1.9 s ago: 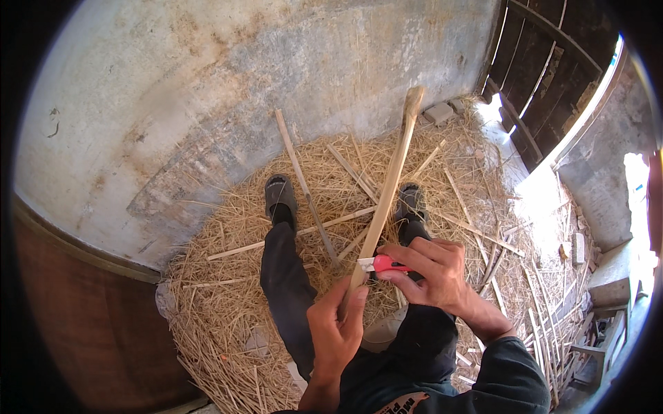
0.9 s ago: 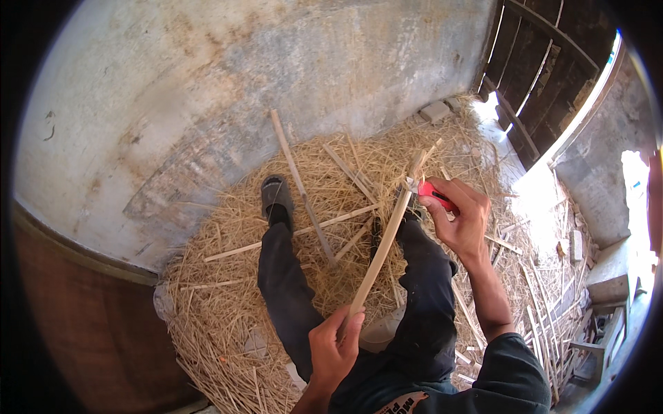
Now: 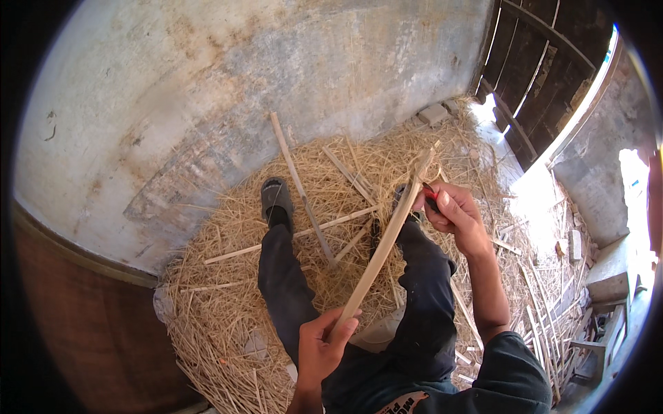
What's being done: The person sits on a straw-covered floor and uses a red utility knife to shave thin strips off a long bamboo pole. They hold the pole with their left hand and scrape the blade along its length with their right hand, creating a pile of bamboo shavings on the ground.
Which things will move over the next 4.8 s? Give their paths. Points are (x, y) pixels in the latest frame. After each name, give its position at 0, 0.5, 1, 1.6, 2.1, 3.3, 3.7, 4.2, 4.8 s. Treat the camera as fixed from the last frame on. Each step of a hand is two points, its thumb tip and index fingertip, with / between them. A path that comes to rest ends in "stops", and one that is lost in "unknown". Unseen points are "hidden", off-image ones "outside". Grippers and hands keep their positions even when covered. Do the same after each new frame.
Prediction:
long bamboo strip: (380, 257) (371, 257) (369, 260) (361, 241) (378, 223) (384, 260) (377, 254) (376, 229) (377, 224)
red utility knife: (430, 196) (452, 191) (435, 191) (441, 196) (384, 275) (438, 198) (432, 204) (391, 266) (387, 272)
left hand: (356, 318)/(355, 310) (355, 310)/(348, 303) (354, 311)/(344, 302) (349, 300)/(341, 292) (363, 295)/(351, 286) (367, 318)/(359, 310) (362, 313)/(355, 306) (359, 303)/(357, 294) (361, 300)/(354, 291)
right hand: (431, 204)/(420, 201) (416, 192)/(421, 177) (422, 196)/(422, 189) (425, 214)/(426, 196) (377, 286)/(382, 263) (427, 200)/(434, 192) (427, 211)/(423, 202) (380, 277)/(386, 256) (377, 283)/(384, 264)

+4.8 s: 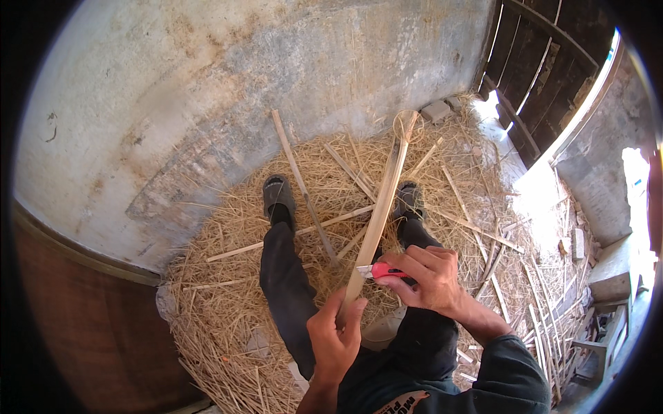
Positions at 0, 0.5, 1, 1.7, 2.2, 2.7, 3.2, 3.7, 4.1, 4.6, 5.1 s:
long bamboo strip: (377, 223) (378, 253) (366, 252) (362, 258) (373, 256) (319, 234) (359, 201) (363, 193) (363, 198) (362, 205) (369, 237)
red utility knife: (387, 271) (433, 196) (455, 205) (437, 186) (438, 175) (438, 178) (375, 246) (371, 254) (370, 255) (370, 255) (429, 192)
left hand: (361, 299)/(355, 290) (361, 317)/(356, 311) (348, 309)/(341, 303) (344, 310)/(334, 304) (349, 311)/(344, 306) (301, 282)/(293, 270) (338, 276)/(344, 268) (342, 275)/(355, 270) (341, 277)/(355, 286) (340, 283)/(356, 282) (343, 306)/(358, 299)
right hand: (377, 282)/(384, 263) (422, 200)/(426, 188) (418, 211)/(428, 185) (407, 192)/(411, 190) (415, 188)/(426, 184) (412, 187)/(416, 158) (368, 260)/(368, 236) (366, 266)/(366, 241) (366, 265)/(368, 243) (366, 264)/(368, 244) (415, 198)/(420, 188)

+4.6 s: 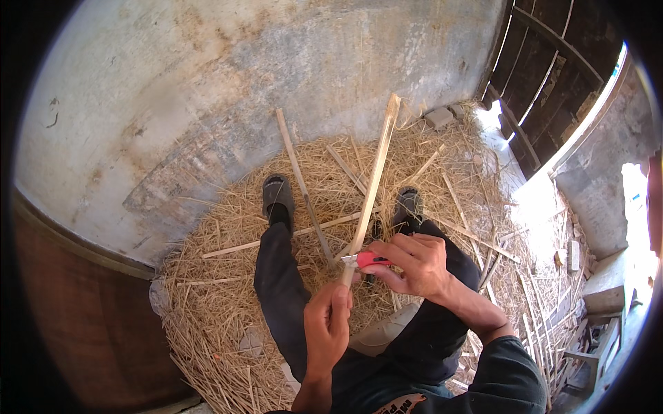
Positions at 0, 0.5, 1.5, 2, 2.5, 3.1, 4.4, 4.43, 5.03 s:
long bamboo strip: (367, 209) (371, 241) (370, 213) (370, 241) (370, 259) (356, 236) (365, 216) (365, 216) (367, 227)
red utility knife: (373, 260) (434, 200) (376, 262) (401, 223) (420, 197) (400, 231) (377, 258) (377, 258) (384, 249)
left hand: (341, 287)/(356, 286) (343, 309)/(357, 303) (348, 296)/(349, 279) (347, 315)/(348, 304) (343, 328)/(345, 317) (334, 306)/(344, 297) (347, 298)/(344, 285) (347, 299)/(344, 286) (345, 308)/(344, 294)
right hand: (368, 268)/(371, 249) (420, 205)/(424, 195) (371, 271)/(375, 250) (396, 221)/(404, 208) (409, 201)/(419, 196) (389, 239)/(386, 224) (371, 271)/(375, 248) (372, 270)/(375, 247) (376, 257)/(383, 237)

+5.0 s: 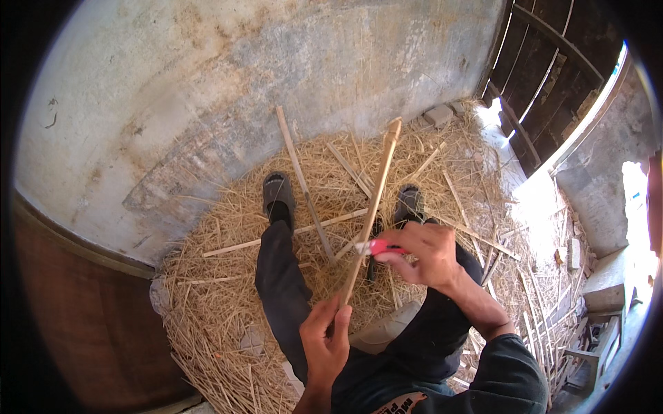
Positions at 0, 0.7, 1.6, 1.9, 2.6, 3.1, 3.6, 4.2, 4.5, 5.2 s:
long bamboo strip: (368, 225) (372, 260) (334, 243) (348, 252) (351, 261) (351, 270) (322, 218) (366, 207) (370, 210) (371, 258)
red utility knife: (385, 247) (422, 198) (434, 202) (417, 196) (420, 203) (424, 210) (468, 193) (376, 251) (376, 253) (420, 183)
left hand: (346, 306)/(346, 292) (346, 331)/(345, 317) (317, 306)/(302, 293) (326, 310)/(312, 295) (315, 325)/(305, 309) (312, 333)/(304, 317) (306, 286)/(325, 279) (341, 285)/(356, 277) (344, 289)/(356, 280) (348, 314)/(357, 305)
right hand: (378, 255)/(384, 235) (412, 202)/(420, 188) (402, 224)/(397, 180) (398, 197)/(406, 164) (414, 211)/(406, 213) (411, 222)/(405, 227) (441, 198)/(452, 158) (370, 263)/(373, 240) (372, 263)/(373, 242) (409, 189)/(417, 179)

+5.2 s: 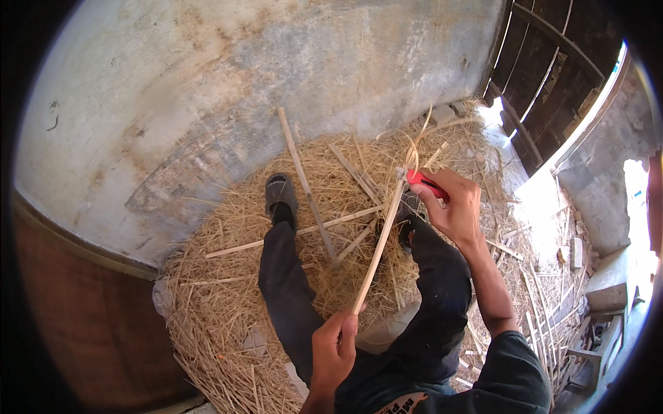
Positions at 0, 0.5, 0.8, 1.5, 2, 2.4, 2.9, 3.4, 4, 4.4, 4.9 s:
long bamboo strip: (375, 259) (371, 254) (367, 244) (375, 224) (374, 227) (374, 254) (380, 228) (377, 231) (379, 254) (382, 243) (384, 227)
red utility knife: (424, 183) (412, 186) (418, 195) (382, 263) (389, 247) (424, 189) (387, 269) (396, 248) (429, 190) (413, 215) (387, 275)
left hand: (352, 315)/(361, 305) (344, 320)/(356, 314) (340, 309)/(358, 304) (346, 300)/(363, 291) (346, 303)/(359, 293) (349, 316)/(360, 307) (354, 304)/(357, 291) (352, 308)/(353, 294) (353, 322)/(353, 309) (355, 312)/(358, 299) (354, 304)/(366, 296)
right hand: (413, 189)/(420, 179) (415, 186)/(409, 196) (414, 202)/(413, 195) (377, 272)/(381, 254) (385, 254)/(389, 240) (416, 191)/(419, 183) (380, 280)/(383, 258) (390, 258)/(394, 240) (420, 190)/(426, 181) (410, 225)/(407, 217) (380, 283)/(383, 262)

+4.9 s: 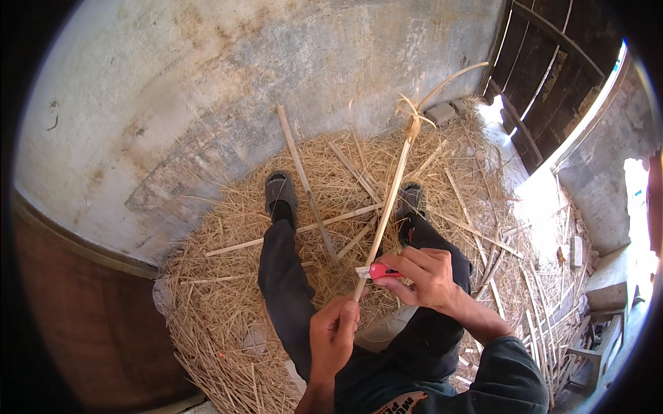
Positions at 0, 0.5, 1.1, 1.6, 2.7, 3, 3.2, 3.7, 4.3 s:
long bamboo strip: (382, 225) (385, 249) (366, 246) (369, 232) (379, 252) (381, 252) (371, 251) (349, 227) (377, 222)
red utility knife: (385, 272) (424, 203) (436, 197) (483, 187) (453, 160) (459, 161) (457, 168) (426, 209) (385, 271)
left hand: (352, 302)/(365, 293) (355, 315)/(364, 306) (338, 309)/(355, 305) (338, 298)/(358, 297) (351, 316)/(348, 308) (350, 315)/(347, 307) (343, 312)/(343, 304) (332, 301)/(329, 292) (353, 306)/(343, 292)
right hand: (378, 281)/(382, 260) (410, 209)/(417, 196) (439, 185)/(417, 190) (447, 188)/(460, 154) (422, 162)/(426, 173) (451, 151)/(437, 154) (448, 157)/(433, 154) (422, 216)/(421, 204) (379, 285)/(381, 260)

